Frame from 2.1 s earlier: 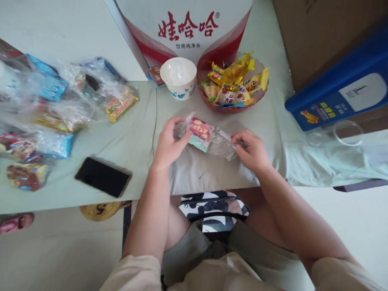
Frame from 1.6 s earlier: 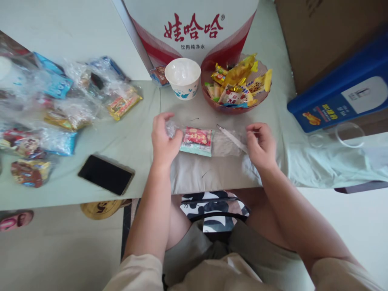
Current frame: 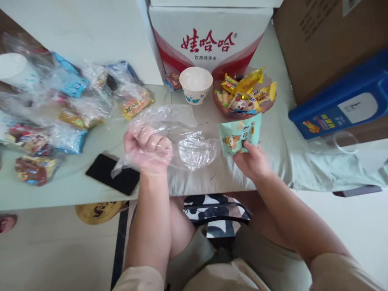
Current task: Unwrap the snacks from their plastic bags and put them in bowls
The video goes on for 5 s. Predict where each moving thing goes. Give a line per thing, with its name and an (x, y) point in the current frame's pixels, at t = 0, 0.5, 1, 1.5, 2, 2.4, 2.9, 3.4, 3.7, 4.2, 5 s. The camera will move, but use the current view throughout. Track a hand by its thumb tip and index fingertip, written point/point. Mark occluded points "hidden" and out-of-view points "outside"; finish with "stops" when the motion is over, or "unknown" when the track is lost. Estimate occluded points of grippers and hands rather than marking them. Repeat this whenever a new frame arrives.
mint green snack packet: (240, 134) (269, 75) (258, 90) stops
clear plastic bag: (170, 139) (177, 143) (193, 157) (210, 158) (222, 134) (228, 140) (228, 130) (220, 148) (218, 137) (223, 143) (233, 158)
left hand: (131, 122)/(142, 142) (156, 115)/(160, 137) (193, 147)/(189, 156) (199, 127)/(192, 145) (188, 115)/(202, 120) (202, 127)/(202, 126) (184, 117)/(171, 111) (180, 123)/(180, 124) (187, 129)/(184, 123) unknown
right hand: (244, 141)/(237, 136) (265, 88)/(279, 83) unknown

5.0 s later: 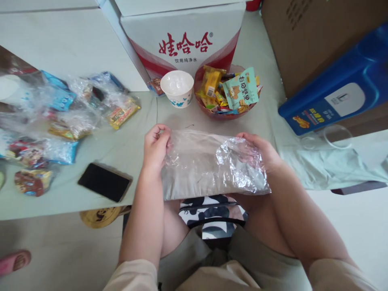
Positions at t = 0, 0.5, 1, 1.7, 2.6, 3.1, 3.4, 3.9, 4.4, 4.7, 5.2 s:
clear plastic bag: (213, 163) (217, 160) (204, 177) (209, 183) (207, 145) (200, 151) (206, 149) (205, 144) (205, 152) (202, 155) (205, 156)
left hand: (171, 130)/(169, 133) (174, 132)/(173, 134) (184, 137)/(183, 138) (192, 141)/(192, 142) (203, 142)/(200, 143) (196, 128)/(192, 132) (210, 144)/(203, 146) (197, 139)/(193, 137) (197, 132)/(194, 142) (203, 142)/(196, 140) (197, 134)/(195, 136)
right hand: (242, 135)/(239, 141) (260, 123)/(254, 136) (240, 157)/(226, 161) (201, 175)/(200, 179) (221, 134)/(218, 145) (209, 151)/(207, 150) (215, 142)/(214, 143) (223, 139)/(221, 140) (223, 137)/(224, 153) (215, 149)/(219, 149) (219, 147)/(220, 143)

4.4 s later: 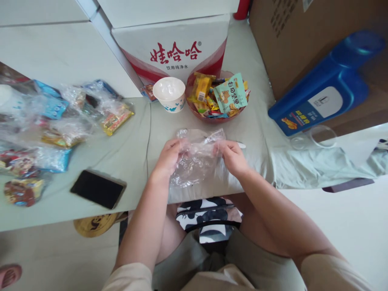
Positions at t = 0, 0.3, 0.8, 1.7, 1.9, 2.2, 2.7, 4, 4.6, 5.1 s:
clear plastic bag: (197, 156) (194, 159) (198, 160) (196, 162) (197, 162) (196, 164) (195, 166) (195, 160) (198, 159) (209, 154)
left hand: (189, 137)/(186, 146) (194, 146)/(188, 144) (188, 139)/(187, 140) unknown
right hand: (214, 141)/(216, 157) (206, 153)/(211, 153) (211, 150)/(212, 146) (209, 154)/(206, 148) (209, 154)/(206, 148) (208, 155)/(206, 150) (208, 157)/(204, 153) (203, 154)/(208, 132) (205, 152)/(206, 158) (224, 141)/(222, 140)

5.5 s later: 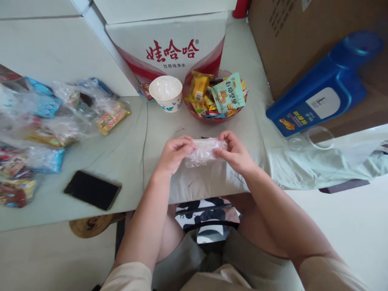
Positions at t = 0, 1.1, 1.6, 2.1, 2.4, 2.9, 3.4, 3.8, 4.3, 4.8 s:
clear plastic bag: (203, 151) (193, 148) (166, 96) hidden hidden hidden hidden hidden hidden hidden
yellow-orange snack packet: (112, 117) (112, 117) (113, 118) (114, 119) (137, 126) (189, 154) (201, 155) (203, 154) (201, 147) (186, 137)
clear plastic bag: (110, 112) (110, 112) (111, 113) (112, 115) (135, 123) (185, 146) (202, 150) (203, 151) (202, 144) (186, 139)
left hand: (193, 145)/(194, 149) (185, 132)/(180, 138) (180, 94)/(178, 89) (117, 128)/(107, 116) (132, 143)/(131, 130) (184, 154)/(170, 131) (199, 146)/(199, 145) (198, 150)/(193, 136) (208, 154)/(198, 127) (188, 134)/(176, 125)
right hand: (213, 149)/(219, 142) (214, 150)/(209, 148) (207, 141)/(204, 144) (193, 155)/(192, 158) (189, 157)/(187, 159) (198, 167)/(198, 166) (198, 159)/(204, 139) (198, 156)/(196, 140) (207, 150)/(196, 145) (223, 144)/(221, 137)

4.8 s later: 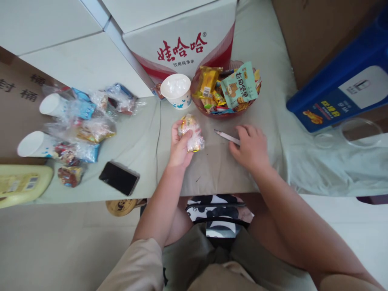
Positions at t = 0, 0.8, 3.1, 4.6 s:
yellow-orange snack packet: (191, 133) (187, 137) hidden (206, 102)
clear plastic bag: (192, 135) (190, 142) (135, 146) (198, 148)
white pen-shaped craft knife: (229, 137) (224, 133) (235, 127) (235, 127)
left hand: (193, 131)/(183, 121) (187, 129)/(165, 117) (131, 134)/(131, 135) (186, 142)/(168, 117)
right hand: (231, 140)/(230, 133) (225, 142)/(222, 137) unknown

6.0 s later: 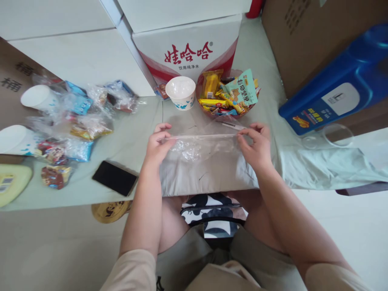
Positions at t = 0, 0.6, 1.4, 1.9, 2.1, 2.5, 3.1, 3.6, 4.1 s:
clear plastic bag: (205, 155) (212, 186) (210, 147) (218, 157) (212, 152) (209, 146) (207, 143) (206, 143) (207, 146)
left hand: (177, 139)/(171, 143) (195, 148)/(190, 152) (205, 144)/(207, 137) (195, 136)/(199, 144) (196, 134)/(198, 142) (201, 141)/(198, 138) (199, 140)/(196, 135) (189, 128)/(189, 132) (199, 136)/(194, 140)
right hand: (238, 136)/(237, 136) (232, 142)/(220, 143) (215, 150)/(213, 145) (236, 134)/(234, 144) (224, 139)/(224, 136) (221, 141)/(233, 121) (218, 143)/(220, 140) (221, 141)/(227, 141) (217, 146)/(221, 145)

